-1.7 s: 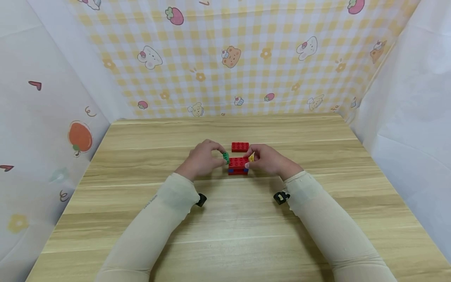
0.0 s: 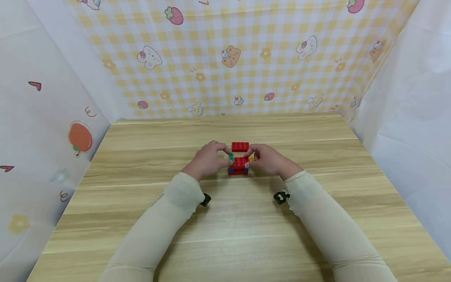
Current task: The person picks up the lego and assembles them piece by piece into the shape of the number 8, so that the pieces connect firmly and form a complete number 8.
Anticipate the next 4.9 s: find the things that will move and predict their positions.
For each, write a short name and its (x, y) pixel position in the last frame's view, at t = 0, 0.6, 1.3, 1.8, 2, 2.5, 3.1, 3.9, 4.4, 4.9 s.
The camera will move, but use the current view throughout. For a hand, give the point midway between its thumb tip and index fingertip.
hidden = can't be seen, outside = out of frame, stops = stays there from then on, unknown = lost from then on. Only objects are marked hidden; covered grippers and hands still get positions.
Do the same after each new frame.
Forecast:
right hand: (243, 162) (243, 163) (243, 163) (243, 163) (243, 162) (243, 162) (250, 155) (250, 162) (250, 162) (252, 158)

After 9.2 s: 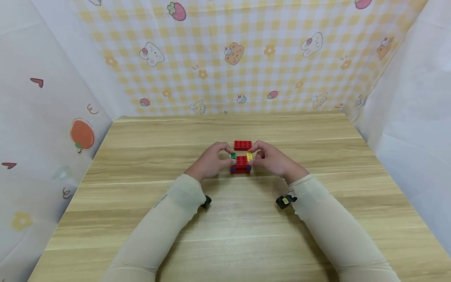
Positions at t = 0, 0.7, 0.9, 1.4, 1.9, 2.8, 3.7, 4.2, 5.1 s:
right hand: (246, 158) (247, 155) (248, 148) (248, 141) (247, 142) (245, 145) (248, 143) (249, 142) (252, 144)

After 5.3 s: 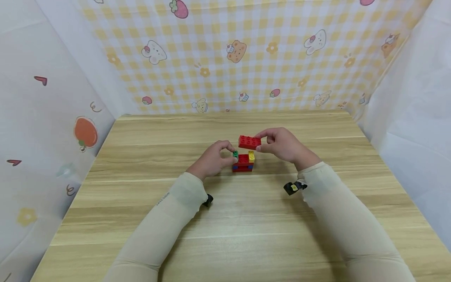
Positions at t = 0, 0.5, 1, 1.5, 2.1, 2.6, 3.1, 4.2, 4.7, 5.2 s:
long red lego brick: (249, 143) (246, 148) (244, 150) stops
right hand: (253, 144) (250, 149) (248, 151) stops

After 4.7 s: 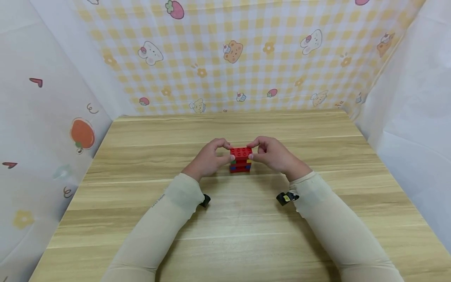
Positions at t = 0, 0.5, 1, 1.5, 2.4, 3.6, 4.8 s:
small green lego brick: (233, 162) (233, 162) (233, 162) (233, 158) (233, 152) stops
small yellow lego brick: (249, 161) (249, 161) (249, 161) (249, 157) (248, 152) stops
long red lego brick: (241, 153) (241, 153) (241, 152) (241, 149) (241, 144) stops
left hand: (230, 155) (230, 155) (231, 153) (231, 150) (230, 143) (231, 146) (230, 152)

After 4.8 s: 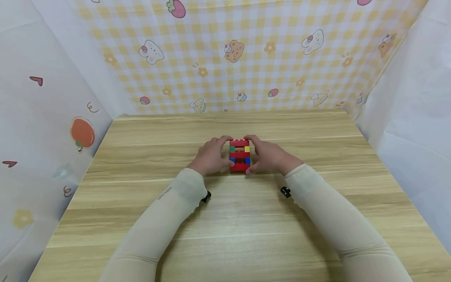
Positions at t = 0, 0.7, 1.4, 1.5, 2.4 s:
left hand: (231, 151) (230, 158) (229, 162) (229, 161) (228, 157)

